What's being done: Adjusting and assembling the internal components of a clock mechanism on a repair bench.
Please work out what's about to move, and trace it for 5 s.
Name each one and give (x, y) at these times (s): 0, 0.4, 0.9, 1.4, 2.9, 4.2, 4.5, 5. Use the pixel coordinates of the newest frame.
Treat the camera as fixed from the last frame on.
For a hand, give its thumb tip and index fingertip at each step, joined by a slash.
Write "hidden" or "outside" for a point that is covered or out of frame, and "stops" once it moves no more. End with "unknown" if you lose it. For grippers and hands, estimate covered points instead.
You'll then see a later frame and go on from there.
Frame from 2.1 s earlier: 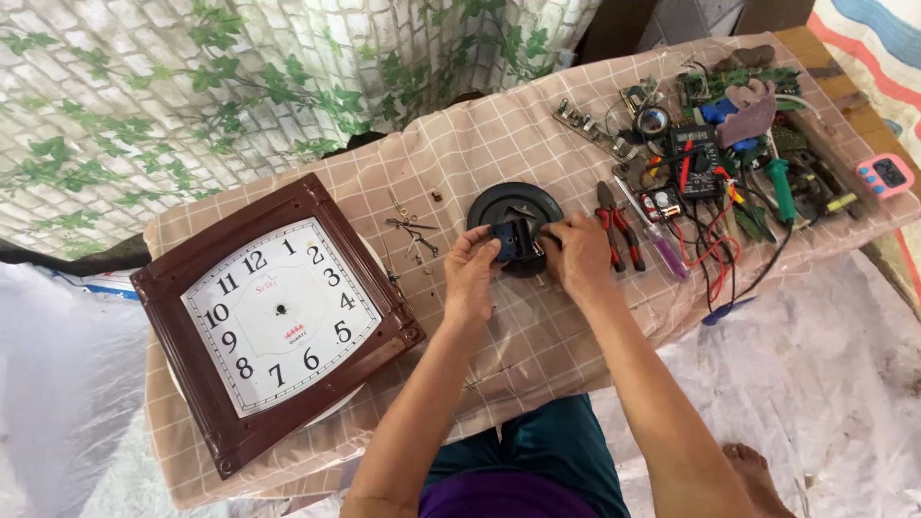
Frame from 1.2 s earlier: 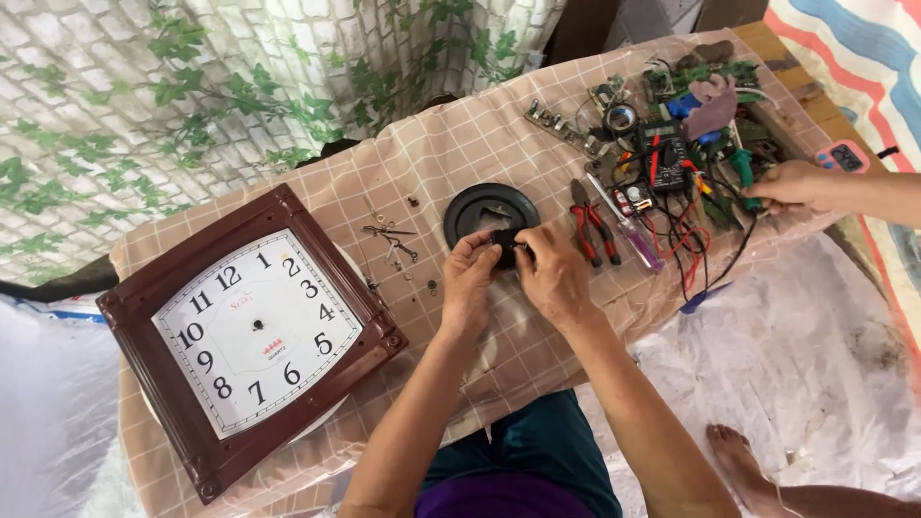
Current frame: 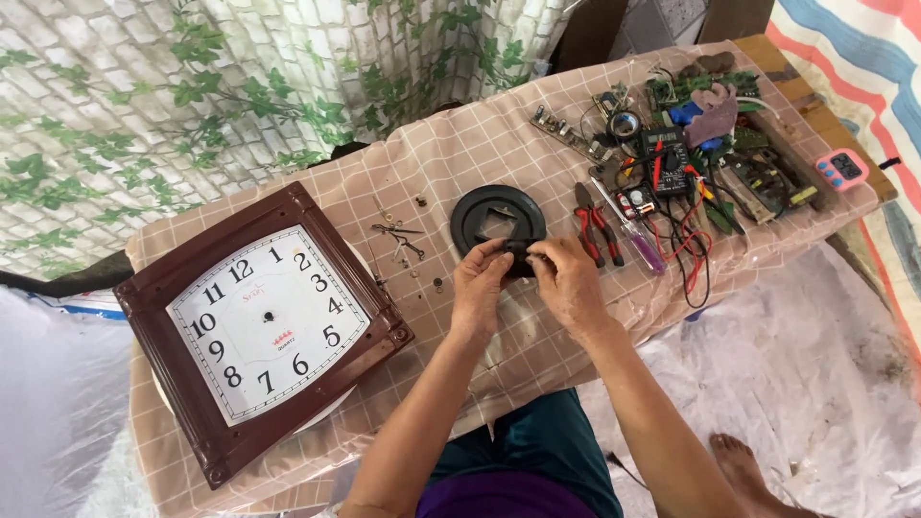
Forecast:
black clock movement case: (518, 258) (512, 257) (512, 261) (514, 260) (523, 264) (483, 254) (483, 258) (490, 264)
left hand: (511, 254)/(508, 241) (507, 256)/(504, 242) (507, 258)/(506, 243) (508, 257)/(505, 240) (515, 262)/(513, 240) (482, 253)/(479, 247) (483, 255)/(480, 248) (482, 265)/(486, 247)
right hand: (532, 259)/(531, 251) (517, 263)/(521, 259) (511, 261)/(516, 260) (518, 260)/(521, 260) (525, 265)/(532, 245) (553, 278)/(554, 263) (542, 271)/(544, 263) (531, 274)/(529, 264)

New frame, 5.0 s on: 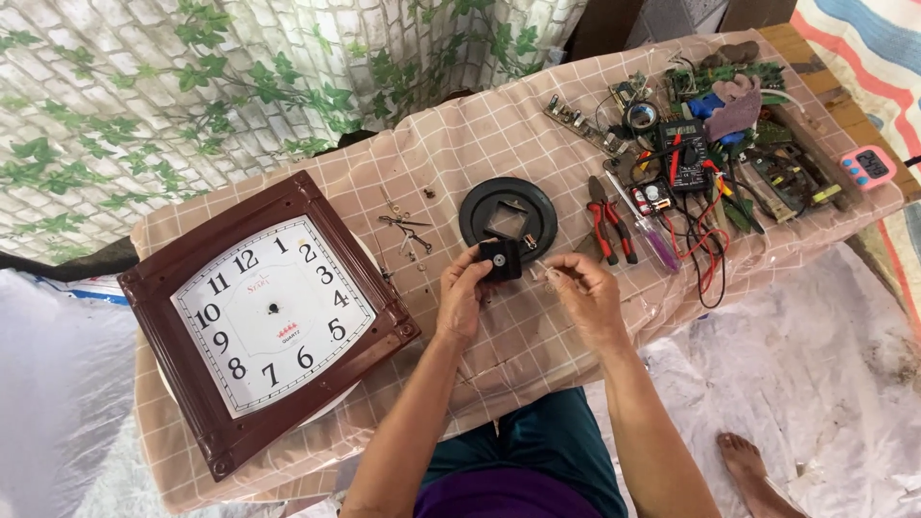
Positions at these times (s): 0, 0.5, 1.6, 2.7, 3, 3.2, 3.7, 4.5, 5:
small white gear with shaft: (541, 268) (516, 268) (540, 271) (537, 296) (535, 295) (532, 293) (524, 291) (513, 271) (513, 271)
left hand: (491, 261)/(495, 243) (492, 270)/(498, 244) (487, 266)/(492, 242) (493, 268)/(493, 248) (493, 267)/(494, 246) (496, 269)/(496, 246) (496, 269)/(499, 246) (503, 272)/(506, 249) (506, 273)/(507, 249)
right hand: (542, 272)/(540, 262) (522, 271)/(516, 263) (542, 281)/(543, 276) (538, 304)/(542, 296) (536, 299)/(537, 293) (533, 296)/(535, 291) (523, 292)/(528, 287) (518, 275)/(521, 268) (518, 273)/(519, 268)

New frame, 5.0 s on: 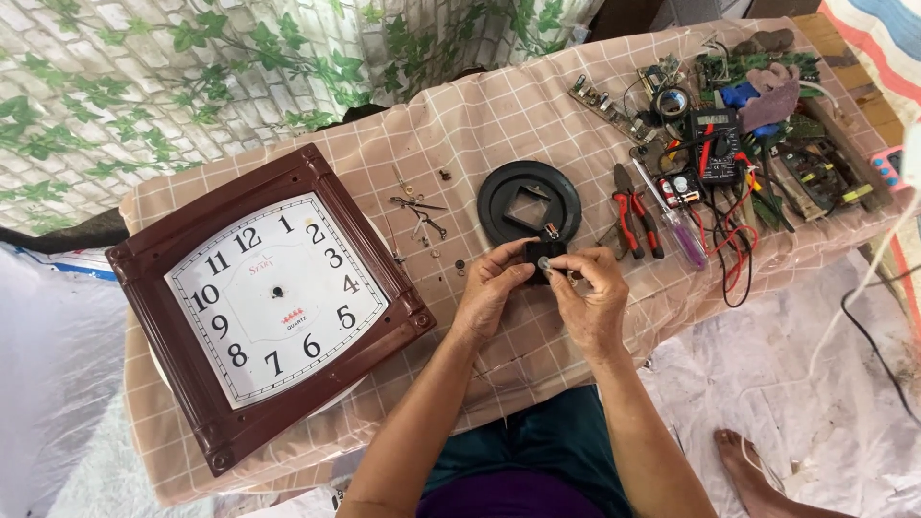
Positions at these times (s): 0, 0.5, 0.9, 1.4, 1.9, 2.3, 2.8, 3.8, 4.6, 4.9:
small white gear with shaft: (544, 263) (547, 265) (545, 263) (543, 259) (542, 259) (541, 259) (527, 254) (534, 254) (536, 260) (543, 265)
left hand: (536, 265)/(537, 239) (540, 267)/(539, 239) (537, 265)/(538, 237) (533, 264)/(534, 237) (535, 267)/(535, 239) (532, 265)/(531, 239) (513, 259)/(511, 237) (526, 257)/(522, 231) (525, 262)/(521, 240) (535, 268)/(530, 242)
right hand: (549, 266)/(551, 260) (553, 269)/(552, 257) (549, 275)/(546, 264) (559, 283)/(556, 259) (544, 286)/(543, 265) (557, 289)/(557, 263) (581, 259)/(559, 236) (599, 277)/(593, 258) (610, 305)/(614, 295) (593, 310)/(591, 304)

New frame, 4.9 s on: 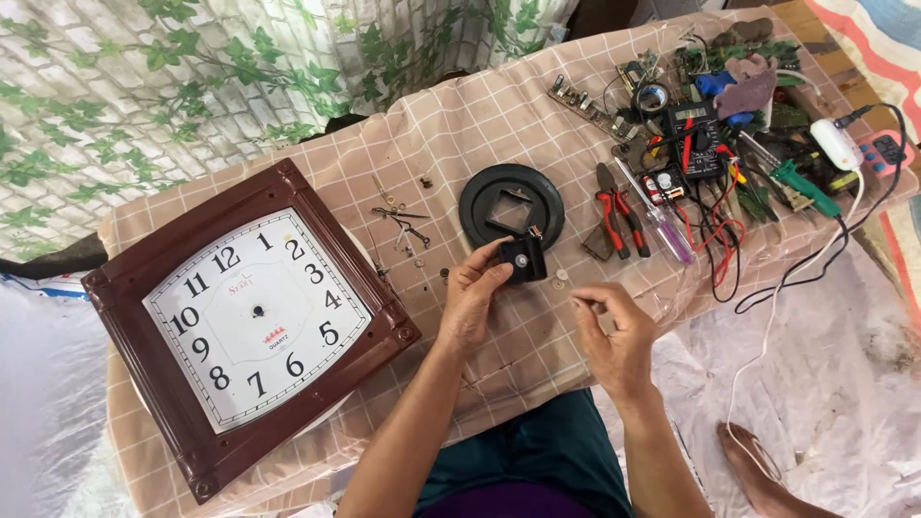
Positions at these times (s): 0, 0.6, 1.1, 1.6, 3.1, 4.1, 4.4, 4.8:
small translucent gear with pin: (577, 299) (537, 273) (525, 267) stops
right hand: (572, 303)/(569, 296) (540, 273)/(531, 269) (539, 269)/(531, 264) (532, 265)/(526, 261) (535, 264)/(525, 251) (533, 265)/(533, 258) (530, 269)/(522, 260) (535, 269)/(532, 258)

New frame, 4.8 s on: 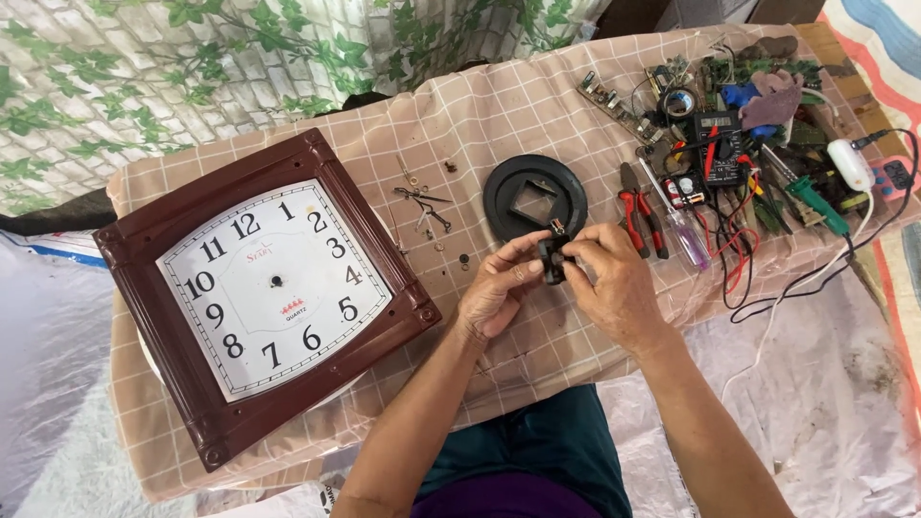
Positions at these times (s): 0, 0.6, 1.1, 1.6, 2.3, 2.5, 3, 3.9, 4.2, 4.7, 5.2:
black clock movement case: (553, 259) (549, 258) (547, 256) (553, 246) (552, 216) (553, 211) (545, 201) stops
small translucent gear with pin: (552, 260) (552, 261) hidden hidden (556, 216) (557, 208) (549, 198) stops
left hand: (542, 263)/(545, 231) (534, 257)/(547, 233) (530, 254)/(547, 235) (537, 243)/(554, 223) (539, 204)/(550, 190) (537, 193)/(547, 186) (532, 185)/(535, 179) (526, 192)/(523, 187) (530, 188)/(526, 191) (540, 224)/(530, 192) (540, 229)/(531, 199)
right hand: (565, 263)/(564, 252) (553, 268)/(560, 250) (552, 263)/(560, 256) (565, 261)/(562, 242) (580, 215)/(575, 196) (583, 198)/(573, 184) (569, 181)/(563, 173) (570, 195)/(567, 189) (594, 192)/(594, 181) (578, 227)/(589, 214) (583, 227)/(588, 221)

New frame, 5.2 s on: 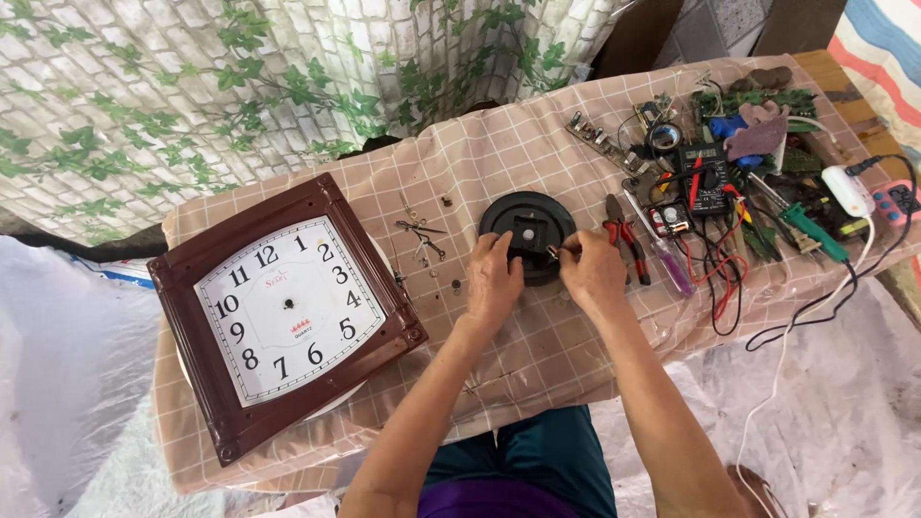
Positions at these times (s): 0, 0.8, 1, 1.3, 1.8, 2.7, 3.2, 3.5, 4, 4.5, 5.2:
small copper coil assembly: (554, 252) (566, 246) (551, 272) (523, 269) (508, 261) stops
small flat white gear: hidden hidden hidden hidden hidden (564, 266) (525, 238) (525, 240) stops
left hand: (516, 258)/(507, 232) (554, 281)/(538, 239) (547, 289)/(547, 268) (525, 293)/(529, 277) (500, 277)/(514, 269) (494, 269)/(504, 257) (495, 265)/(504, 242) stops
right hand: (559, 256)/(565, 250) (567, 255)/(574, 250) (555, 274)/(555, 267) (569, 299)/(568, 283) (572, 290)/(569, 289) (570, 269)/(560, 265) (533, 233)/(523, 227) (531, 236)/(521, 230) (531, 244)/(526, 238) (531, 250)/(526, 244) (532, 256)/(525, 245)

